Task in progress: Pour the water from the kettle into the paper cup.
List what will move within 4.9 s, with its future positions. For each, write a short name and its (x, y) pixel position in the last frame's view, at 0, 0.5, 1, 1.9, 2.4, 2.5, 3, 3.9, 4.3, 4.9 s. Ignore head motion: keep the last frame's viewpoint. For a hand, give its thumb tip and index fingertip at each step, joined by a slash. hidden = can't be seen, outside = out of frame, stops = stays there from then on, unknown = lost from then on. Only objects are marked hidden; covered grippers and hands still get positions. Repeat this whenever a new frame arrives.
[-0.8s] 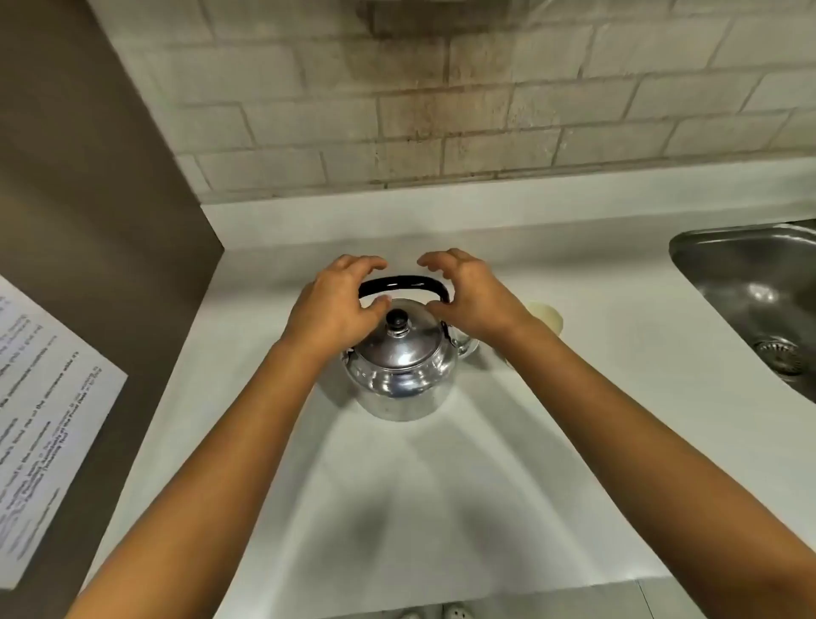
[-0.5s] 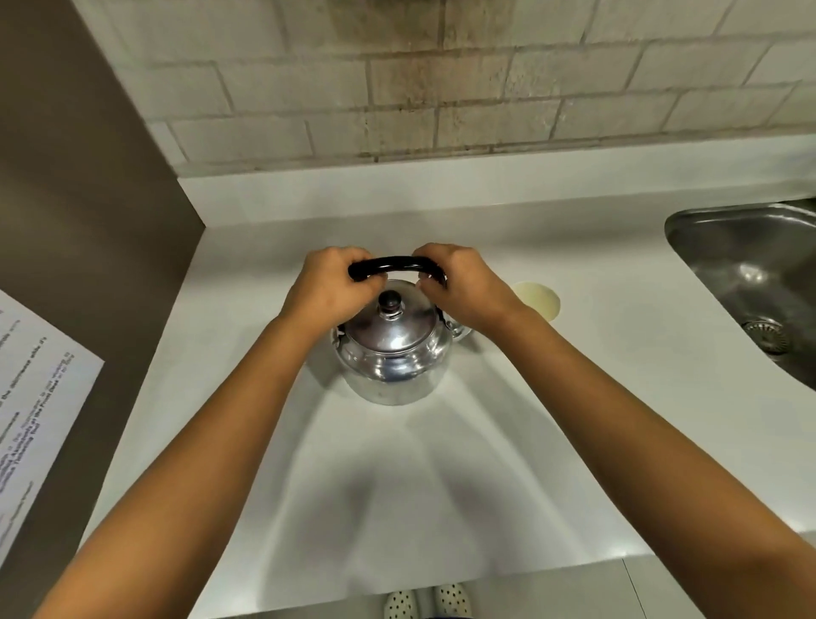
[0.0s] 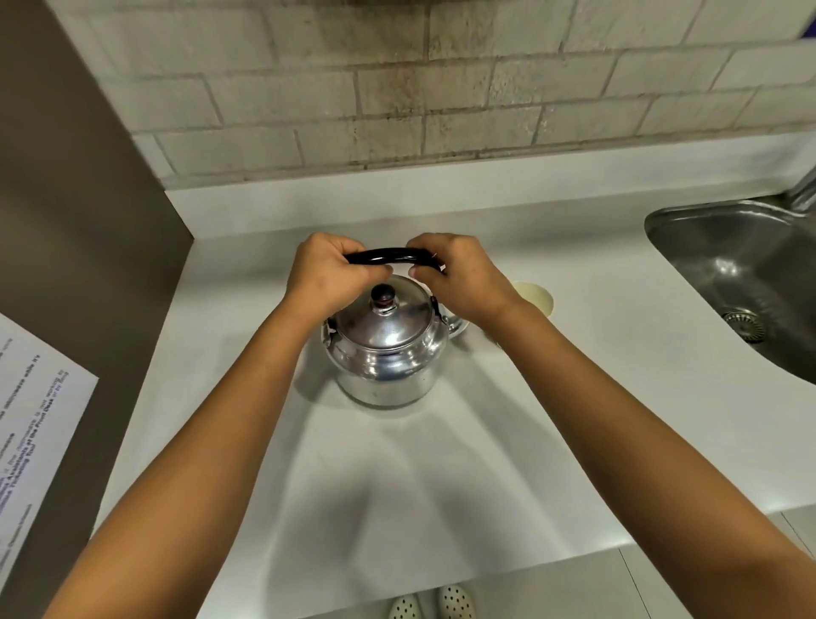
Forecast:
silver metal kettle with black handle: (385, 338) (381, 335) (414, 321) (436, 289) (441, 287) (441, 286) (442, 282) stops
left hand: (386, 272)/(382, 277) (387, 254)/(376, 260) (428, 242)/(422, 246) (475, 230)/(477, 230) (487, 230)/(485, 225) (489, 228)/(487, 223) (493, 222)/(491, 215) (497, 220)/(496, 214) stops
right hand: (412, 268)/(401, 254) (412, 328)/(435, 277) (417, 360)/(463, 294) (428, 345)/(471, 291) (426, 342)/(473, 289) (426, 341)/(471, 289) stops

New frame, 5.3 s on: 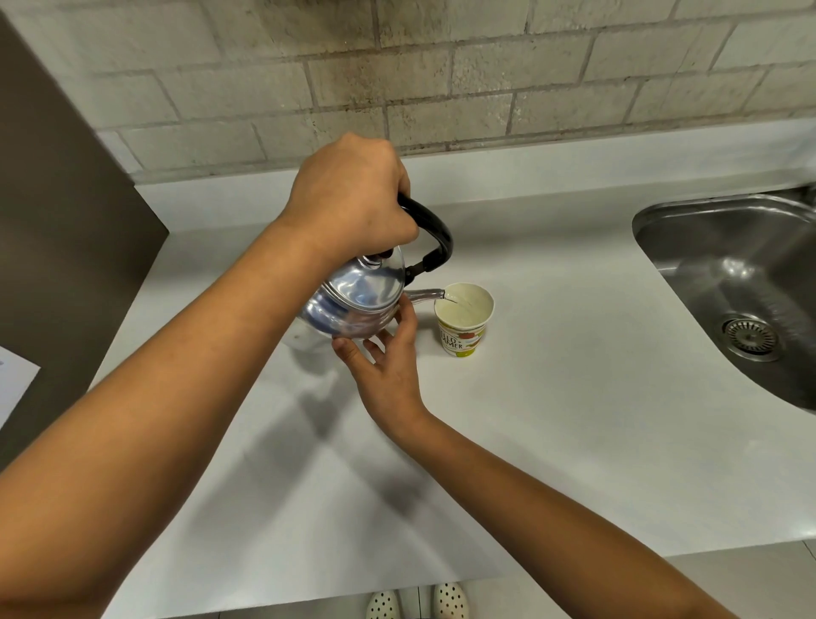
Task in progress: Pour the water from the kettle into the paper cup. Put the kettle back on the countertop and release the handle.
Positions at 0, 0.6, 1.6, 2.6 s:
silver metal kettle with black handle: (356, 283) (356, 284) (336, 311) (305, 329)
left hand: (399, 219)/(403, 211) (399, 220)/(404, 215) (336, 229)/(329, 229) (304, 261)/(293, 259)
right hand: (332, 343)/(390, 290) (330, 342)/(389, 289) (373, 268)/(399, 220) (325, 251)/(303, 229)

